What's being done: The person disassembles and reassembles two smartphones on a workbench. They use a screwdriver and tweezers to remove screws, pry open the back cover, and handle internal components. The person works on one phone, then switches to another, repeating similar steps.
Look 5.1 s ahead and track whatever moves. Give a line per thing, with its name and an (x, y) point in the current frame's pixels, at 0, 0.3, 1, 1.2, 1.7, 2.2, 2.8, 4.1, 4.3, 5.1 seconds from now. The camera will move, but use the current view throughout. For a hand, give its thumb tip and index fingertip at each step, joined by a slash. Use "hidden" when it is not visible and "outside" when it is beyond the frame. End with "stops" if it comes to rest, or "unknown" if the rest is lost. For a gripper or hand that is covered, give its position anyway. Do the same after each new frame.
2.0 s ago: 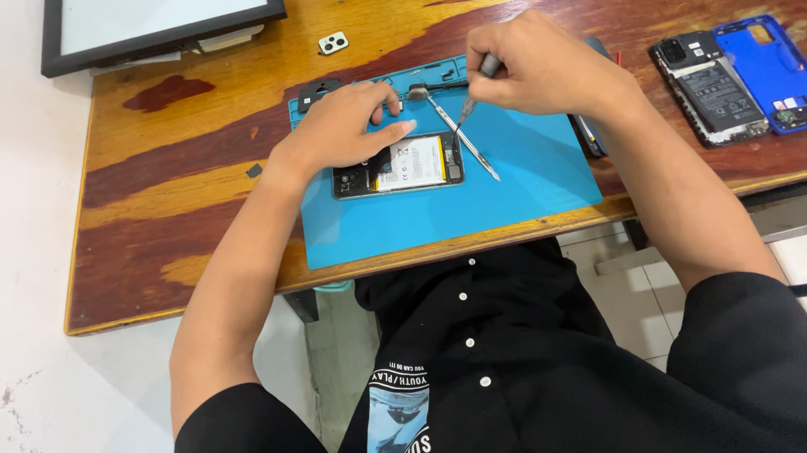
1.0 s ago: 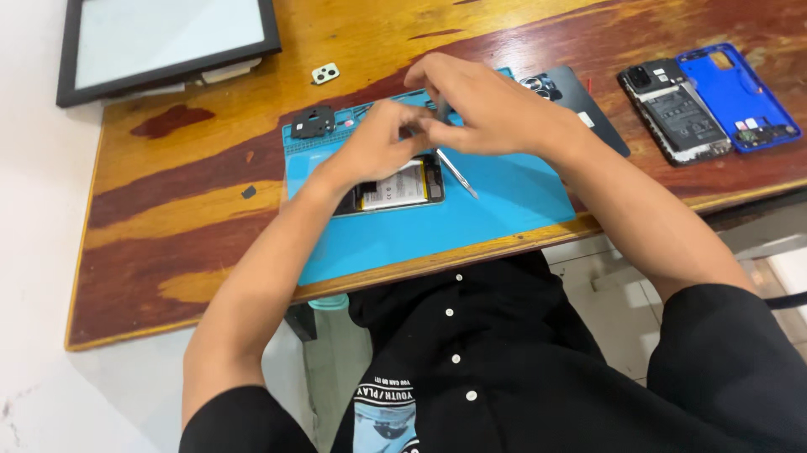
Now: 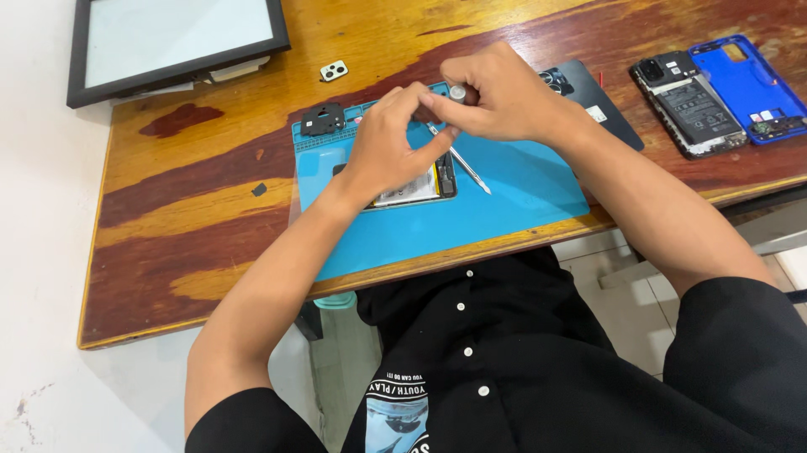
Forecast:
silver precision screwdriver: (454, 106) (452, 107) (454, 104) (456, 105) (457, 109) (458, 111) (456, 115) (447, 123) stops
left hand: (452, 134)/(439, 117) (455, 137)/(439, 125) (458, 139)/(427, 134) (459, 145)/(433, 131) (454, 164)/(442, 147) (446, 158)/(438, 146) (428, 142)/(427, 135) (434, 124)/(437, 122) (442, 137)/(441, 128) (437, 133)/(452, 132)
right hand: (431, 100)/(478, 102) (429, 100)/(477, 103) (434, 93)/(481, 98) (435, 93)/(481, 99) (436, 91)/(482, 98) (437, 81)/(488, 93) (439, 88)/(485, 96) (430, 100)/(466, 107) (423, 98)/(460, 109) (423, 98)/(455, 107)

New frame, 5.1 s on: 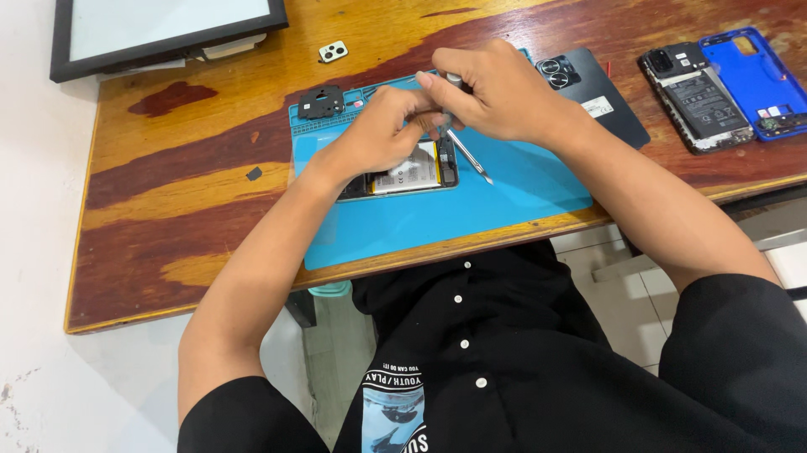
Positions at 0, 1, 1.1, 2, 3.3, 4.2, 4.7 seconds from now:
silver precision screwdriver: (448, 107) (449, 105) (446, 107) (448, 113) (471, 82) (458, 112) (459, 125)
left hand: (439, 119)/(454, 119) (456, 131)/(449, 116) (461, 137)/(450, 112) (444, 117)/(414, 113) (436, 128)/(431, 119) (433, 132)/(432, 122) (448, 121)/(459, 118)
right hand: (426, 82)/(458, 93) (427, 79)/(455, 91) (425, 88)/(450, 96) (428, 85)/(453, 91) (459, 33)/(484, 62) (444, 72)/(469, 89) (457, 105)/(469, 109)

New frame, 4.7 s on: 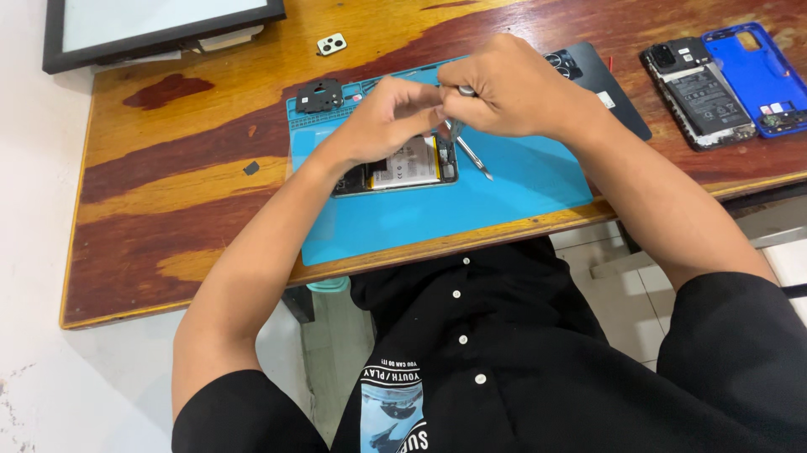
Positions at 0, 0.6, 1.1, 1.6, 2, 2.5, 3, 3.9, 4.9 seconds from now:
silver precision screwdriver: (458, 120) (452, 121) (453, 118) (459, 115) (464, 102) (459, 109) (457, 110) (464, 90) (459, 116)
left hand: (447, 115)/(458, 112) (462, 150)/(445, 130) (440, 127)/(446, 113) (419, 91)/(417, 118) (423, 145)/(432, 129) (422, 145)/(430, 130) (424, 147)/(432, 132) (447, 144)/(440, 133) (435, 125)/(436, 111)
right hand: (457, 99)/(469, 104) (449, 102)/(464, 109) (448, 94)/(461, 100) (451, 88)/(463, 93) (459, 73)/(462, 79) (451, 80)/(456, 85) (449, 81)/(459, 88) (454, 47)/(474, 64) (450, 92)/(464, 102)

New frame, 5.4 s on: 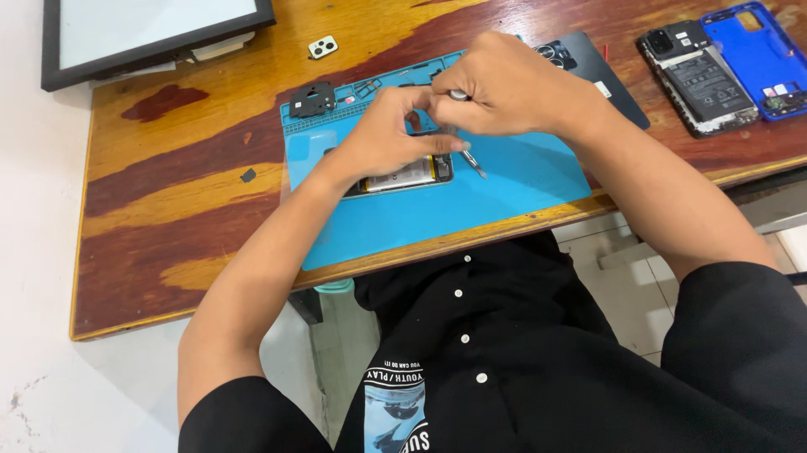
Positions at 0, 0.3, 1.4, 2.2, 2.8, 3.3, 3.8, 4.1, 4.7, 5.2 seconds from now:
silver precision screwdriver: (453, 118) (441, 126) (443, 129) (441, 126) (444, 107) (448, 86) (444, 80) (438, 90) (425, 80) (498, 108)
opened smartphone with white battery: (392, 170) (392, 170) (392, 170) (392, 170) (392, 170) (392, 170) (392, 170) (392, 170) (389, 158) (391, 115)
left hand: (459, 152)/(454, 126) (452, 150)/(417, 129) (439, 144)/(382, 131) (441, 144)/(381, 132) (443, 159)/(439, 137) (425, 126)/(424, 116) (410, 100)/(406, 97) (387, 143)/(352, 123) (382, 198)/(362, 150) (379, 128)/(372, 92)
right hand: (451, 106)/(453, 112) (450, 107)/(457, 110) (446, 99)/(462, 105) (446, 99)/(459, 106) (449, 69)/(471, 82) (456, 36)/(483, 58) (454, 42)/(485, 57) (464, 65)/(495, 67) (438, 50)/(463, 42) (483, 97)/(500, 82)

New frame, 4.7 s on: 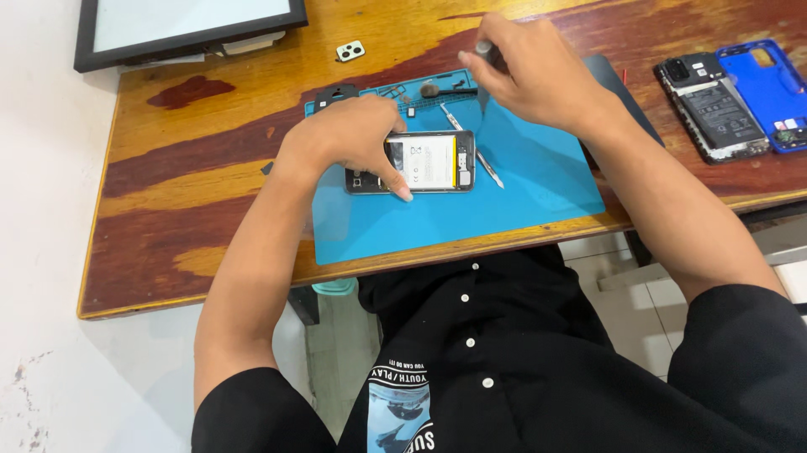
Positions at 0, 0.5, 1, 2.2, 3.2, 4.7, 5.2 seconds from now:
silver precision screwdriver: (484, 86) (526, 122) (552, 116) stops
opened smartphone with white battery: (411, 162) (419, 121) (394, 115) (401, 116) (395, 113) (392, 95) (382, 89)
thin metal pry tool: (477, 152) (477, 152) (476, 145) (418, 87) (420, 89) (419, 91) (407, 91)
left hand: (399, 201)/(382, 154) (404, 133)/(400, 98) (391, 103)/(376, 75) (353, 47)/(387, 82) (353, 46)/(382, 76) (370, 41)/(395, 76) (340, 37)/(378, 77)
right hand: (466, 63)/(490, 57) (502, 111)/(519, 99) (458, 132)/(469, 120) (425, 96)/(427, 98) (425, 100)/(423, 97) (414, 114)/(402, 96) (401, 191)/(392, 88)

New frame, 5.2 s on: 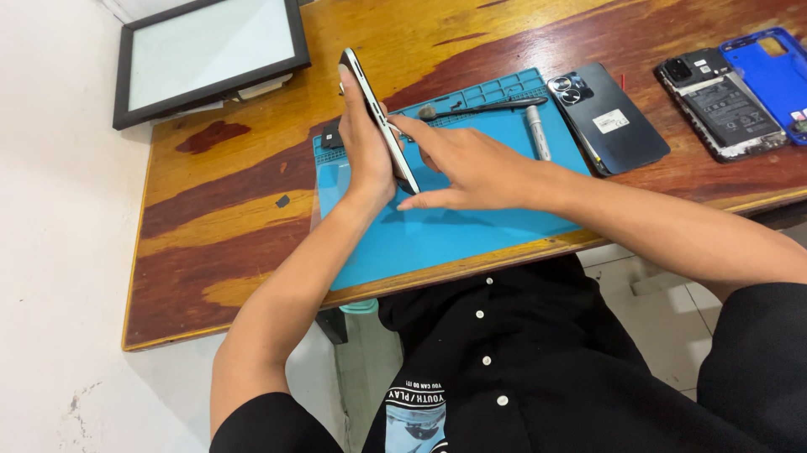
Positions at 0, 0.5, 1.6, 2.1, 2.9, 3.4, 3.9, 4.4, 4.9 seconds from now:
opened smartphone with white battery: (381, 121) (385, 110) (381, 102) (391, 105) (399, 110) (402, 111) (392, 101) (382, 102) (382, 111)
left hand: (338, 77)/(379, 108) (357, 69)/(387, 96) (368, 72)/(389, 100) (384, 73)/(393, 99) (406, 85)/(406, 92) (411, 85)/(407, 96) (383, 72)/(394, 96) (362, 73)/(385, 101) (353, 88)/(386, 129)
right hand: (406, 216)/(390, 119) (411, 206)/(415, 133) (405, 233)/(434, 208) (417, 205)/(452, 169) (417, 212)/(461, 177) (414, 213)/(468, 186) (413, 207)/(450, 169) (404, 197)/(441, 188) (401, 192)/(424, 176)

